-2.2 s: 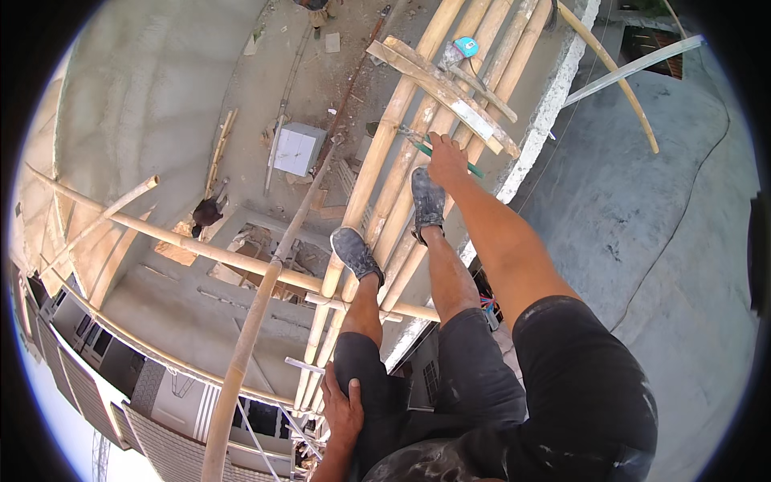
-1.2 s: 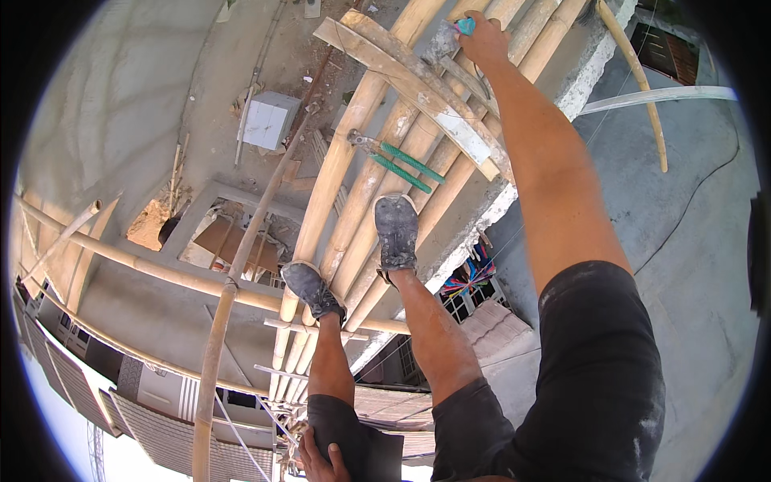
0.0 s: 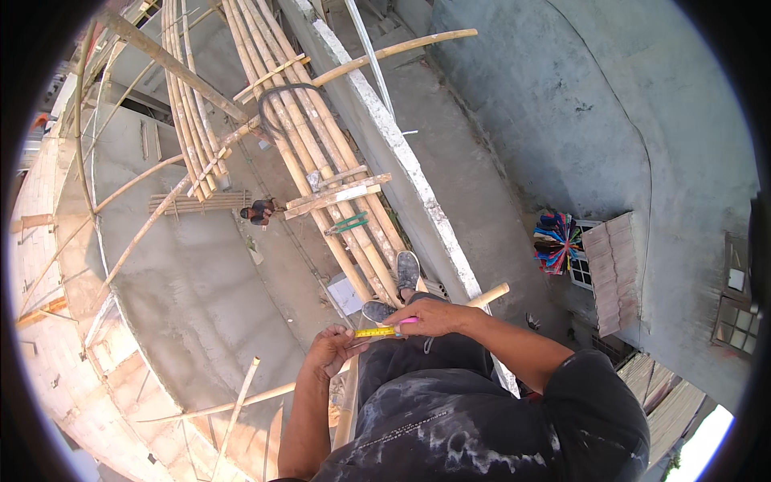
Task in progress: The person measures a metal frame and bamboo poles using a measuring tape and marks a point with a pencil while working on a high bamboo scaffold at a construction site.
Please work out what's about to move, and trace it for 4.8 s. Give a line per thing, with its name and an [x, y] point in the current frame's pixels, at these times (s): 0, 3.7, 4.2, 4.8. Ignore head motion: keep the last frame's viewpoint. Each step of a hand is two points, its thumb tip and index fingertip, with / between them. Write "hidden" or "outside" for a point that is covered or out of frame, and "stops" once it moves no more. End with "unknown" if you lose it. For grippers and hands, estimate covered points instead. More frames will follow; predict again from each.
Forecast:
blue and pink tape measure with yellow blade: [405, 322] [613, 235] [610, 224] [712, 250]
left hand: [349, 330]/[348, 329] [557, 238]/[555, 232] [553, 230]/[552, 223] [541, 219]/[542, 213]

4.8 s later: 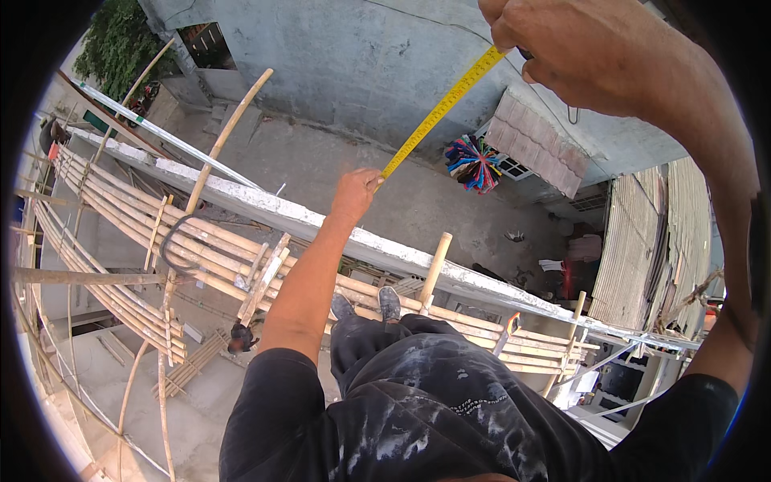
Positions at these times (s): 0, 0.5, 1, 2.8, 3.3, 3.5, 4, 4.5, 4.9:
blue and pink tape measure with yellow blade: [501, 51] hidden hidden outside hidden [300, 199] [314, 311] [252, 302] [259, 316]
left hand: [379, 178]/[377, 173] [374, 178]/[373, 173] [367, 177]/[368, 174] [286, 99]/[281, 99] [198, 257]/[197, 253] [252, 325]/[253, 323] [341, 390]/[337, 389] [397, 386]/[401, 386] [379, 370]/[383, 368]

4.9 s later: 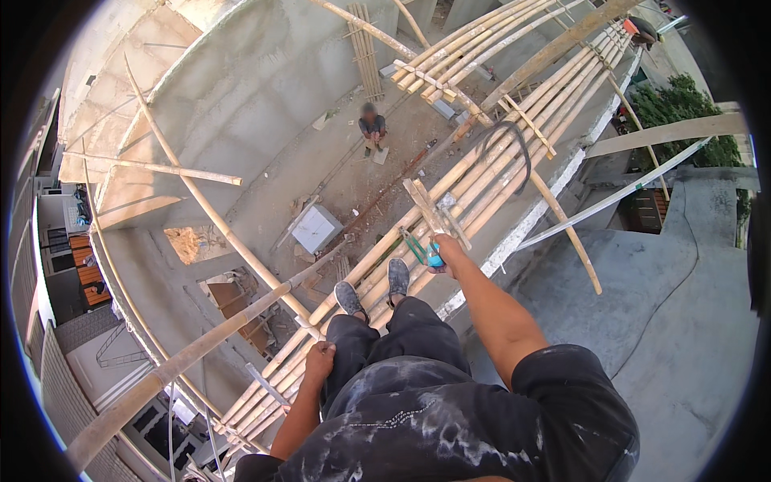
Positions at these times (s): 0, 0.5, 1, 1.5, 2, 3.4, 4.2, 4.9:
blue and pink tape measure with yellow blade: [435, 257] [385, 220] [360, 153] hidden hidden hidden hidden hidden
left hand: [332, 350]/[329, 349] [368, 358]/[352, 347] [366, 362]/[351, 354] [361, 360]/[348, 351] [309, 359]/[308, 360] [321, 330]/[320, 313] [303, 335]/[303, 309] [306, 368]/[307, 334]
right hand: [435, 235]/[429, 236] [384, 208]/[384, 211] [388, 165]/[391, 168] [421, 281]/[425, 280] [460, 318]/[462, 314] [445, 385]/[428, 377] [442, 380]/[418, 381] [449, 377]/[434, 381]

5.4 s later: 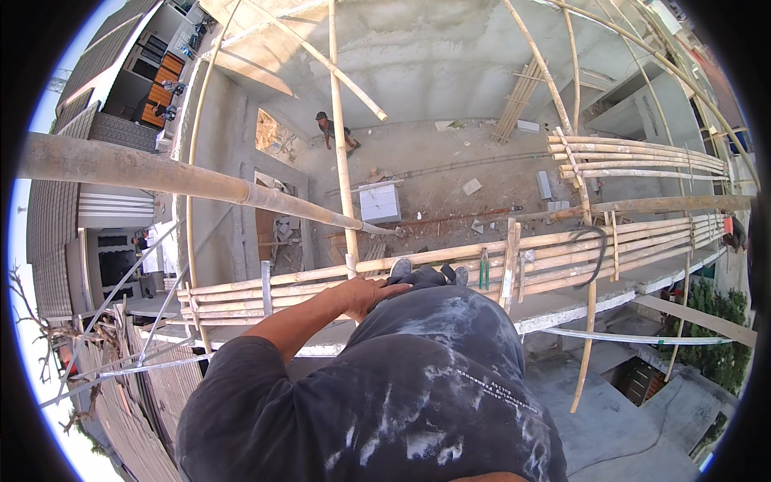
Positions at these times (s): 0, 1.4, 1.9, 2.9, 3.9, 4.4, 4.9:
left hand: [370, 326]/[409, 285] [365, 294]/[391, 264] [391, 233]/[385, 210] [363, 237]/[358, 237] [393, 236]/[392, 233] [376, 240]/[372, 233] [382, 245]/[380, 238]
right hand: [509, 388]/[502, 388] [514, 375]/[515, 374] [522, 328]/[519, 325] [506, 330]/[506, 330] [482, 370]/[486, 365] [481, 368]/[484, 364] [475, 354]/[480, 354]

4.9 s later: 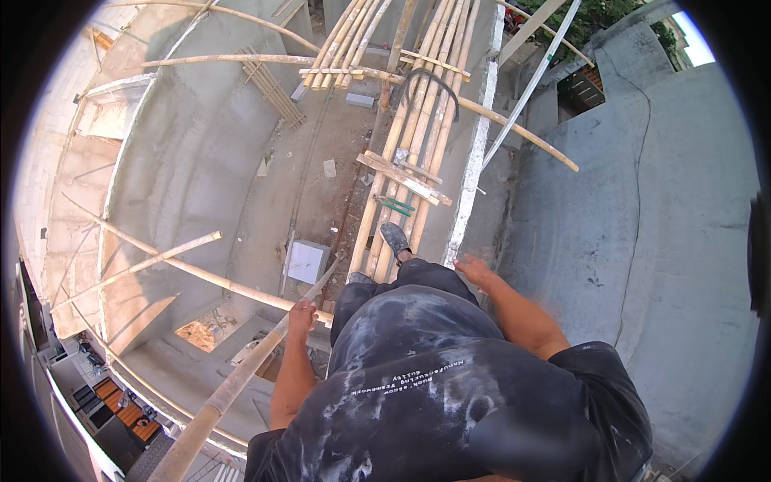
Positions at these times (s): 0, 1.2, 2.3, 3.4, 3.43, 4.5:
left hand: [318, 302]/[314, 299] [359, 362]/[358, 364] [392, 459]/[395, 455] outside outside/[376, 479] outside
right hand: [462, 264]/[467, 256] [341, 239]/[338, 235] [222, 351]/[206, 324] [239, 399]/[243, 383] [241, 411]/[243, 396] outside

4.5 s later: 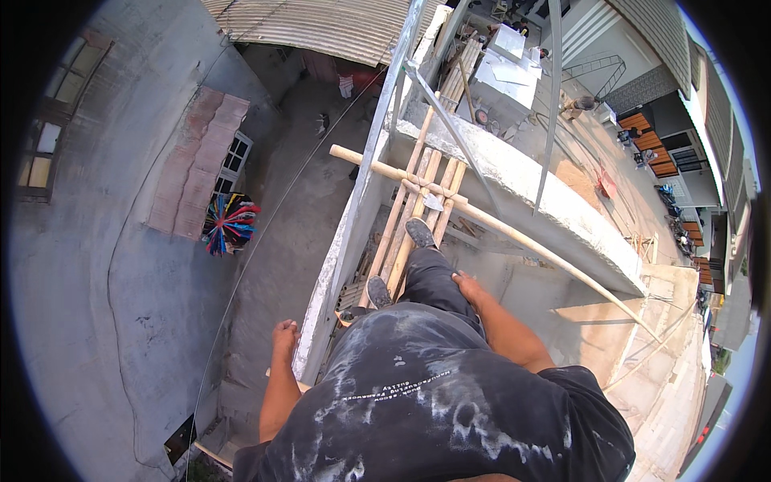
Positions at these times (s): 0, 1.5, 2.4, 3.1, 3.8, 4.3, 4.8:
left hand: [295, 323]/[292, 321] [411, 372]/[416, 369] [419, 439]/[421, 434] [400, 461]/[404, 457] outside outside outside
right hand: [451, 273]/[459, 269] [300, 289]/[301, 284] [265, 396]/[266, 396] [257, 474]/[256, 470] outside/[258, 480] outside outside

